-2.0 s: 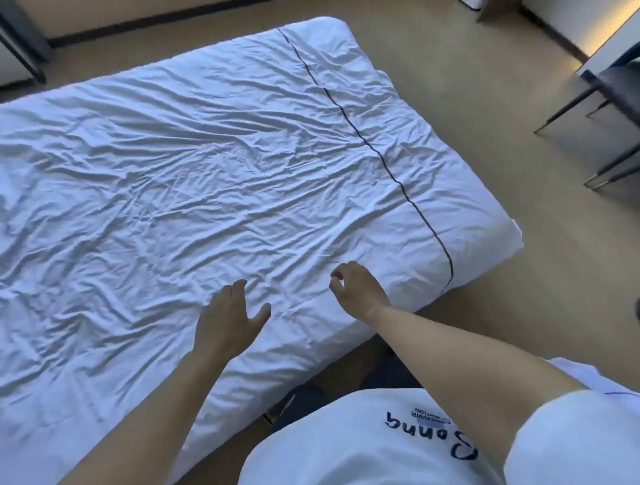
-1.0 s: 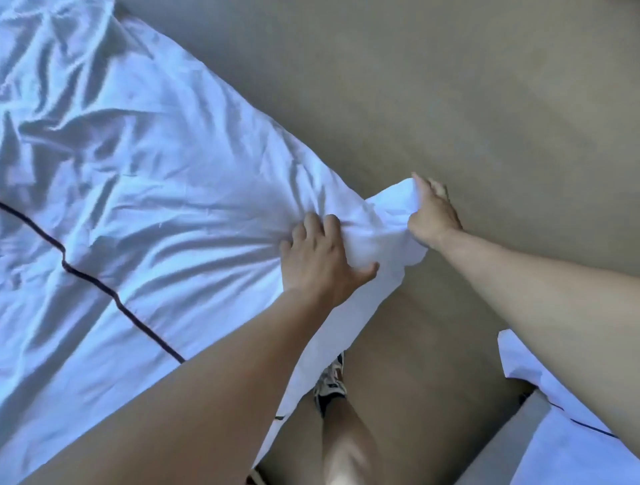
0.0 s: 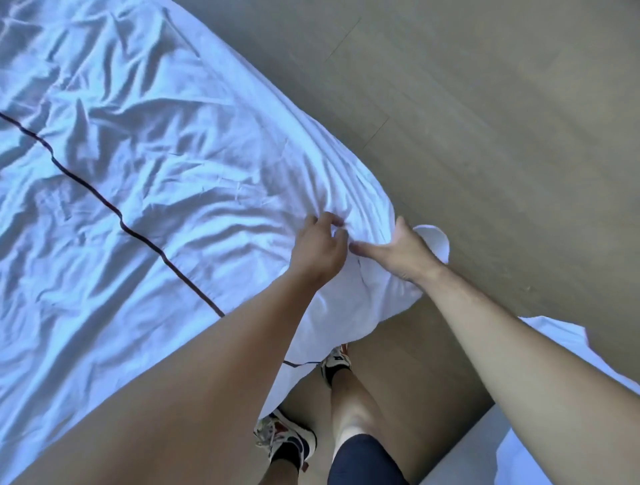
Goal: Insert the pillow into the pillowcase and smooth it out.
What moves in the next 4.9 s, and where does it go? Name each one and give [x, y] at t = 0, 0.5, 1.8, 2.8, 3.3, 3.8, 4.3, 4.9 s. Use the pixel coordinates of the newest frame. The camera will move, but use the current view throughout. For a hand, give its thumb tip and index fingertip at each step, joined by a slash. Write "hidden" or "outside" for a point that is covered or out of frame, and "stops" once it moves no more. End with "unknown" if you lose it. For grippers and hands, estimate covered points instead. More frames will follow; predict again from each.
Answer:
white duvet with a dark stripe: [130, 190] [3, 267] outside outside outside outside outside outside
left hand: [343, 228]/[339, 224] [258, 270]/[259, 272] outside outside outside outside outside outside
right hand: [345, 245]/[372, 229] [226, 346]/[242, 312] outside outside outside outside outside/[288, 473] outside

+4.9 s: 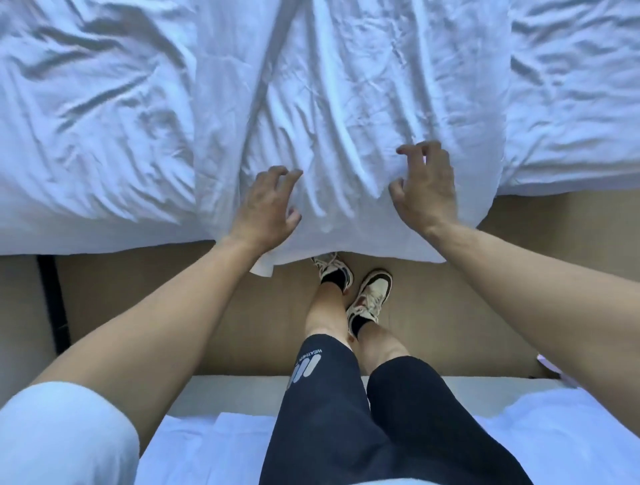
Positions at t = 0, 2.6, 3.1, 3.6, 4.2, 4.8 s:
white duvet with a dark stripe: [280, 100] hidden outside outside outside outside

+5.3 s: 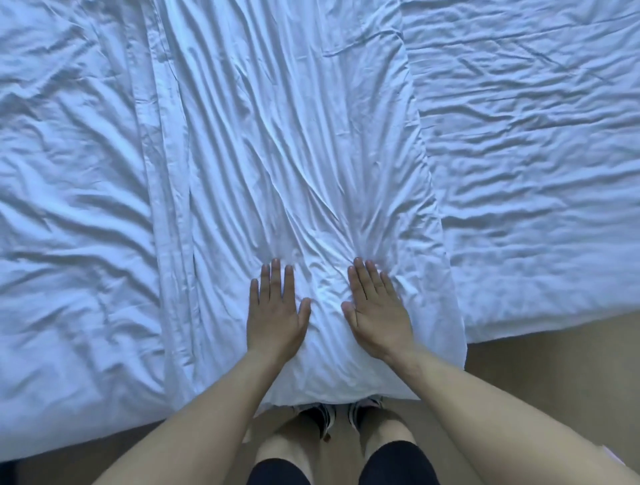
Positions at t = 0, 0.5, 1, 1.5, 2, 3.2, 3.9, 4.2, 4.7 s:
white duvet with a dark stripe: [240, 150] [197, 136] [197, 136] [197, 136] outside outside [200, 161] [213, 186] [326, 137]
left hand: [305, 299]/[285, 269] [280, 356]/[263, 321] [101, 416]/[85, 392] outside outside outside [275, 381]/[268, 343] [316, 372]/[297, 317] [575, 310]/[545, 303]
right hand: [347, 300]/[354, 265] [354, 322]/[348, 324] [139, 378]/[147, 392] outside outside [3, 310]/[12, 304] [339, 315]/[352, 316] [292, 274]/[331, 262] [556, 236]/[556, 254]

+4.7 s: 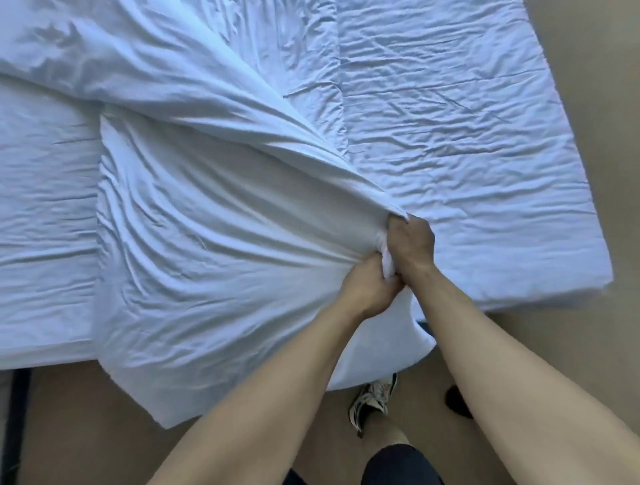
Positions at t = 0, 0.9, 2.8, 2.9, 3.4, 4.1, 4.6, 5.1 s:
white duvet with a dark stripe: [230, 150] [198, 221] [187, 124] [180, 105] [213, 57] [247, 7] outside outside
left hand: [407, 276]/[398, 275] [218, 367]/[262, 381] [159, 227]/[153, 206] [159, 201]/[153, 182] unknown
right hand: [400, 224]/[395, 236] [292, 333]/[277, 352] [210, 190]/[225, 169] [200, 164]/[213, 147] unknown

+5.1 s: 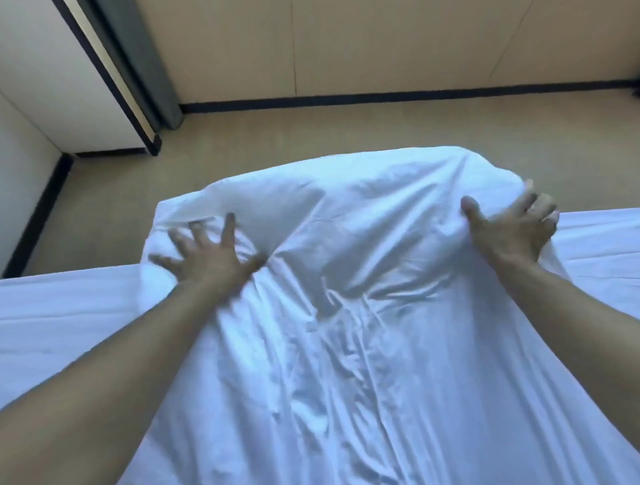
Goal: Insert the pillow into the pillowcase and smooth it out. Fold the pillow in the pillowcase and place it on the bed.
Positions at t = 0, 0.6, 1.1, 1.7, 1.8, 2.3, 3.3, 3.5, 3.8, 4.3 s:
white duvet with a dark stripe: [360, 370] [393, 366] [382, 376] [401, 459] outside outside outside hidden hidden hidden
left hand: [258, 247]/[219, 212] [288, 214]/[292, 205] [303, 239]/[289, 222] [382, 439]/[361, 370] outside/[364, 412] outside unknown
right hand: [458, 204]/[508, 197] [523, 194]/[558, 177] [456, 232]/[482, 212] [390, 349]/[410, 308] [404, 397]/[421, 347] outside outside unknown

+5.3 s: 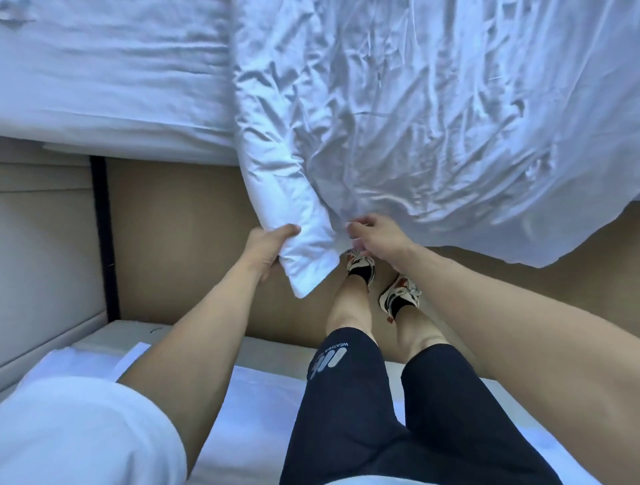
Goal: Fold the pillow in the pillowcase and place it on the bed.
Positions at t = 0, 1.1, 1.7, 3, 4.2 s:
white duvet with a dark stripe: [430, 90] [474, 117] [503, 83] [562, 42] [519, 9]
left hand: [300, 236]/[294, 236] [230, 287]/[241, 258] [357, 257]/[371, 251] [316, 282]/[291, 251] [350, 233]/[390, 200]
right hand: [343, 229]/[347, 232] [416, 247]/[399, 247] [427, 256]/[405, 255] [563, 284]/[565, 308] [427, 302]/[460, 242]

